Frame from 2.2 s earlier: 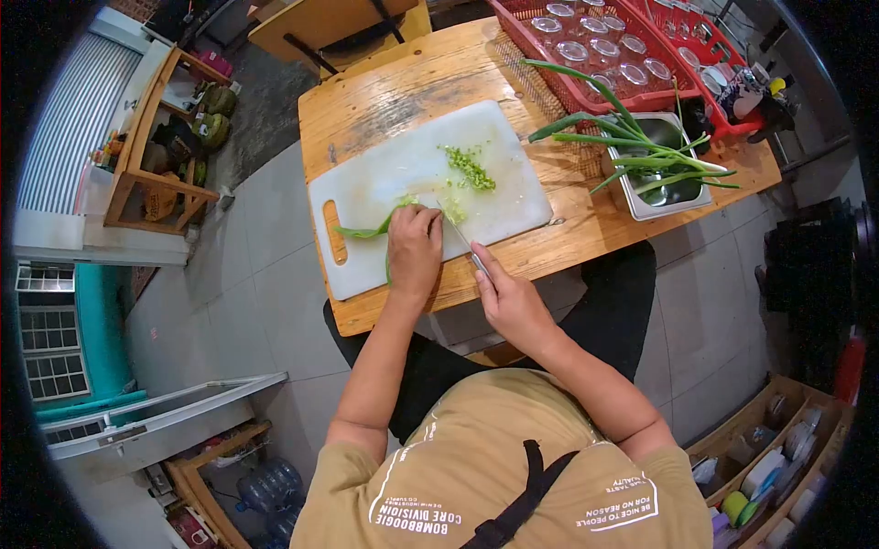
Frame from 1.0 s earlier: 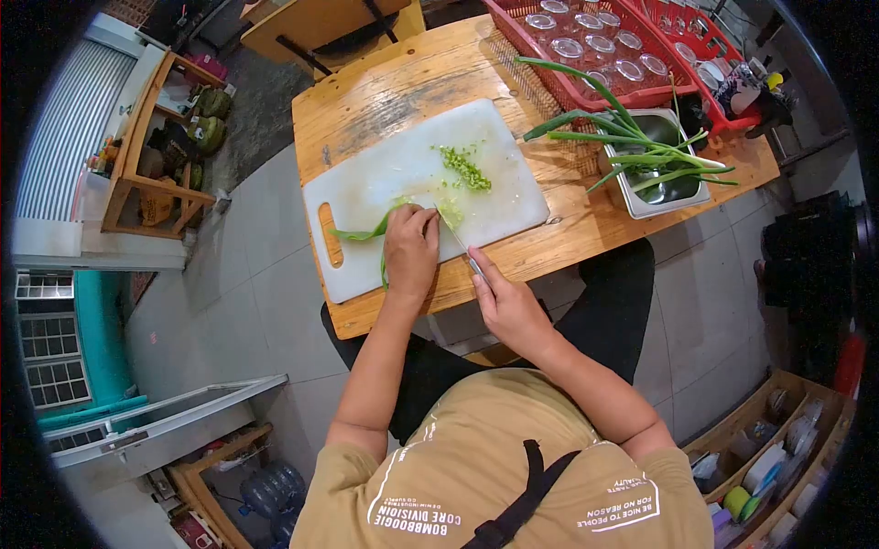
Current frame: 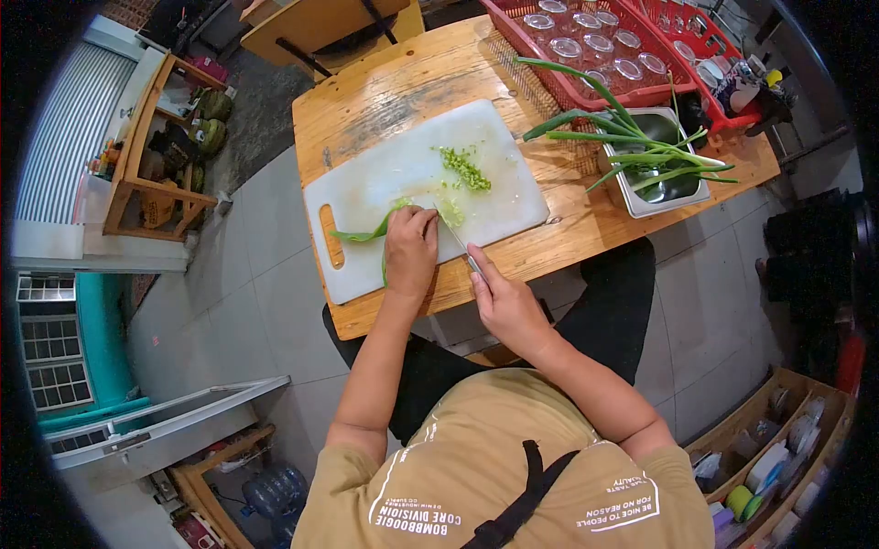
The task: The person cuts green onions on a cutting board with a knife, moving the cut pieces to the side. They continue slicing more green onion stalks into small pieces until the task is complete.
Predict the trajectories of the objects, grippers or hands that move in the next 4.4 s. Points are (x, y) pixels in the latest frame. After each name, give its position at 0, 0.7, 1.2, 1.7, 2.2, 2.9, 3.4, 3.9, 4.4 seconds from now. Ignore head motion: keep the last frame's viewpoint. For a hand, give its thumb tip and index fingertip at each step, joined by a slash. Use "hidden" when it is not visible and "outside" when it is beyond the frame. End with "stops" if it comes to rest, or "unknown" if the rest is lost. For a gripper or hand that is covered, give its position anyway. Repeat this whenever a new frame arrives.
kitchen knife: (460, 244) (455, 233) (452, 237) (458, 243) (456, 244) (452, 233) (464, 220) (451, 216) (455, 214)
right hand: (473, 274)/(470, 241) (469, 267)/(467, 233) (463, 269)/(462, 236) (472, 275)/(471, 242) (471, 277)/(470, 243) (465, 262)/(463, 232) (479, 258)/(473, 224) (469, 250)/(460, 215) (472, 248)/(464, 211)

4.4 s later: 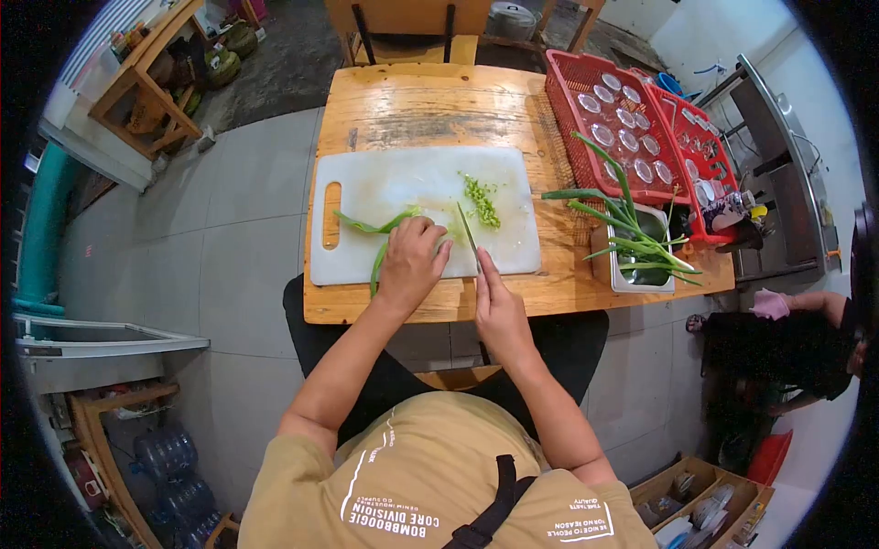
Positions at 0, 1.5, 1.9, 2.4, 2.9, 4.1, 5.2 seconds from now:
kitchen knife: (471, 239) (463, 239) (469, 234) (478, 229) (480, 234) (477, 222) (489, 250)
chopped green onion pieces: (463, 222) (463, 215) (466, 215) (481, 209) stops
left hand: (446, 238)/(441, 228) (375, 220)/(375, 212) (375, 220)/(374, 211) (373, 220)/(373, 211) (374, 220)/(375, 211) (402, 236)/(399, 226) (457, 224)/(478, 210)
right hand: (476, 274)/(479, 239) (471, 274)/(472, 243) (481, 271)/(483, 239) (487, 262)/(488, 233) (490, 265)/(491, 236) (483, 251)/(484, 227) (492, 284)/(506, 255)

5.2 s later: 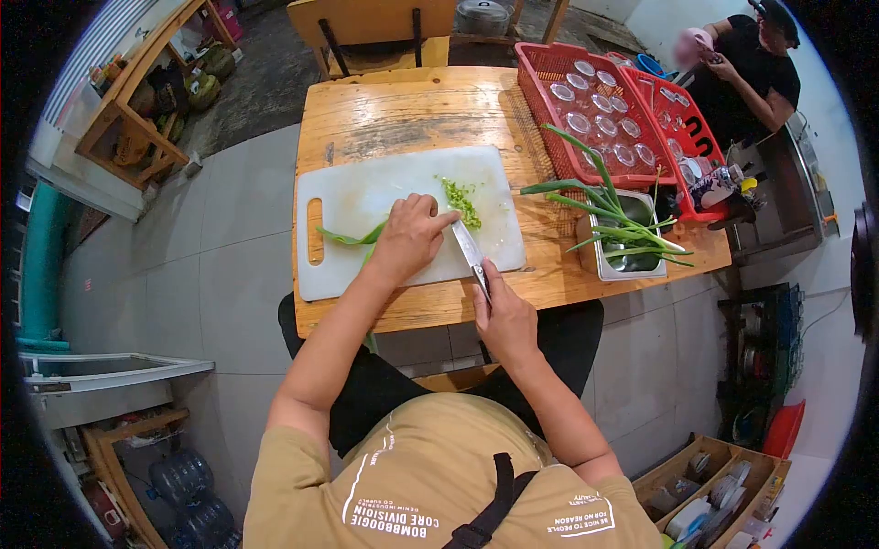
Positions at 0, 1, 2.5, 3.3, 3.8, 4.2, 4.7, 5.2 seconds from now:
kitchen knife: (470, 251) (454, 236) (444, 251) (449, 261) (447, 263) (449, 252) (438, 246) (443, 247)
left hand: (437, 228)/(457, 212) (422, 244)/(421, 232) (430, 242)/(430, 235) stops
right hand: (476, 285)/(488, 255) (468, 278)/(466, 243) (453, 296)/(451, 254) (458, 309)/(459, 267) (457, 310)/(456, 270) (455, 297)/(456, 255) (446, 290)/(447, 250) (451, 294)/(450, 251)

